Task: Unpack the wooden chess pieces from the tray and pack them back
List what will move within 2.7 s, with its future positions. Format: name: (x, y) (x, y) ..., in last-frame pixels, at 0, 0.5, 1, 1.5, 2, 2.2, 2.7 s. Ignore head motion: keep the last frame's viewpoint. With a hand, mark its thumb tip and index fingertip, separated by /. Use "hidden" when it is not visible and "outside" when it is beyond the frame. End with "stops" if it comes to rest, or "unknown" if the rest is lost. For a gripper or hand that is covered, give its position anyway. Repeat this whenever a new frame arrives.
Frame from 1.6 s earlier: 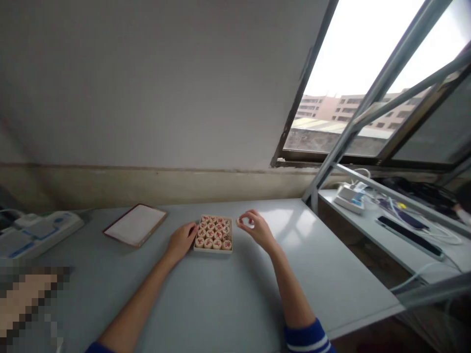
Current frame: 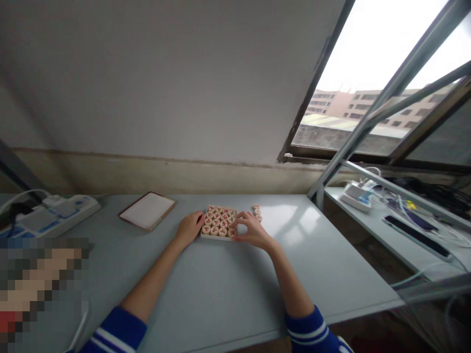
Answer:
round wooden chess piece: (232, 232) (258, 224) stops
round wooden chess piece: (225, 211) (225, 211) (225, 211) (226, 209) (227, 208) (239, 203) (251, 207)
right hand: (234, 241)/(233, 229) (257, 224)/(258, 222) (262, 224)/(266, 222) (228, 213)/(224, 209) (228, 209)/(227, 206) (240, 201)/(241, 201) (252, 205)/(252, 205)

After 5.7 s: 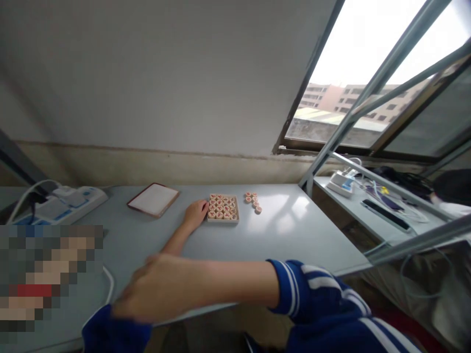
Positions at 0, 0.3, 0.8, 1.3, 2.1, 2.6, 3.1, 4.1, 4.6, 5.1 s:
round wooden chess piece: (227, 209) (230, 206) (235, 202) (240, 201) (249, 199) (249, 199) hidden hidden hidden hidden
round wooden chess piece: hidden hidden hidden (228, 206) (251, 204) (250, 204) hidden hidden hidden hidden
round wooden chess piece: hidden hidden hidden hidden (227, 215) (227, 214) (250, 211) hidden hidden hidden
left hand: (208, 205)/(208, 209) (208, 204)/(208, 209) (209, 204)/(208, 210) (208, 203)/(208, 210) (208, 204)/(207, 210) (208, 204)/(208, 210) (208, 204)/(207, 209) (208, 205)/(208, 210) (205, 197)/(207, 194) (209, 198)/(210, 194)
right hand: (134, 305)/(133, 307) (233, 206)/(227, 202) (235, 207)/(233, 203) (226, 209)/(227, 203) (250, 204)/(251, 199) (227, 218)/(223, 212) (249, 213)/(247, 211) (252, 200)/(247, 195) (252, 194)/(243, 187) (227, 197)/(224, 195)

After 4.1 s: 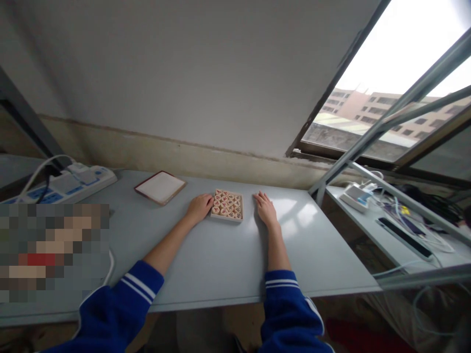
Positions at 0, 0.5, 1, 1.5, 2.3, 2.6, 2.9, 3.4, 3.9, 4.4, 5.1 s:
round wooden chess piece: hidden hidden hidden hidden (255, 195) (255, 197) (265, 198) (272, 200) stops
round wooden chess piece: hidden hidden hidden hidden hidden hidden hidden (226, 199) (229, 199) (268, 203) (271, 204)
left hand: (213, 200)/(212, 205) (211, 192)/(213, 189) (214, 194)/(216, 189) stops
right hand: (258, 201)/(253, 196) (259, 195)/(251, 186) (233, 194)/(230, 192) (244, 195)/(244, 189) (254, 198)/(249, 194) (253, 198)/(251, 197) (264, 199)/(260, 201) (231, 206)/(225, 199) (229, 201)/(230, 197) (269, 201)/(270, 194) (230, 210)/(223, 203)

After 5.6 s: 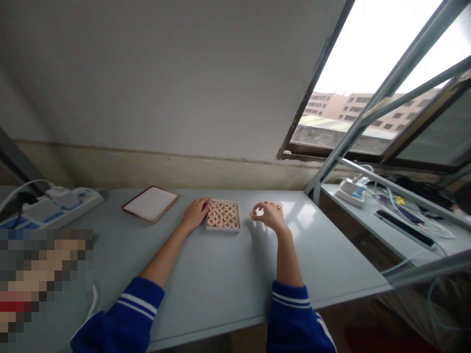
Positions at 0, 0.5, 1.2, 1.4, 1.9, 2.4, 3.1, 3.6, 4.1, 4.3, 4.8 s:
round wooden chess piece: (253, 214) (264, 213) (268, 213) (268, 213) hidden hidden hidden hidden hidden hidden hidden
round wooden chess piece: (219, 224) (219, 224) (219, 224) (221, 221) (261, 220) (263, 219) (268, 217) stops
round wooden chess piece: hidden hidden hidden hidden hidden hidden (228, 199) (258, 203) (262, 203) stops
round wooden chess piece: hidden hidden hidden hidden hidden hidden hidden hidden (217, 210) (218, 209) (258, 208)
right hand: (252, 214)/(254, 211) (266, 213)/(264, 208) (224, 225)/(219, 218) (224, 223)/(221, 215) (261, 220)/(258, 212) (250, 211)/(243, 207) (229, 200)/(227, 198) (260, 202)/(257, 204) (224, 215)/(217, 209) (219, 216)/(215, 210) (256, 205)/(256, 204)

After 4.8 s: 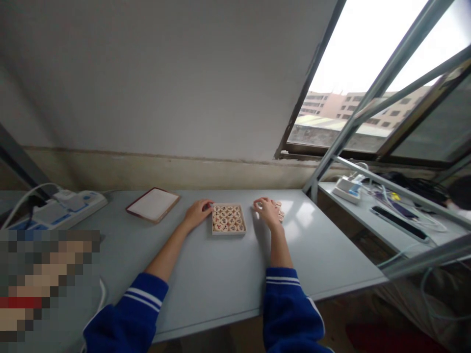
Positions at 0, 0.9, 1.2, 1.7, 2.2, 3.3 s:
round wooden chess piece: hidden (219, 216) (219, 214) (239, 205) (258, 209) hidden
round wooden chess piece: hidden hidden (217, 227) (217, 227) (217, 227) (237, 210)
right hand: (256, 205)/(255, 204) (223, 220)/(215, 215) (223, 222)/(217, 212) (238, 207)/(239, 203) (257, 208)/(253, 198) (236, 218)/(236, 209)

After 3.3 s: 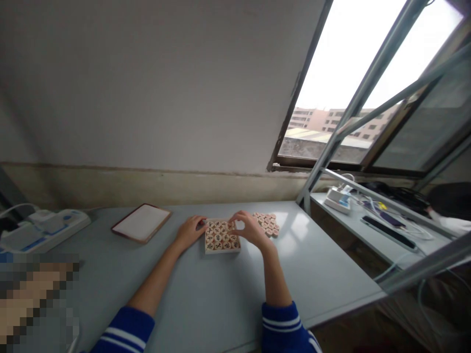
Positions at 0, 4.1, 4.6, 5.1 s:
left hand: (207, 226)/(208, 221) (199, 238)/(198, 232) outside unknown

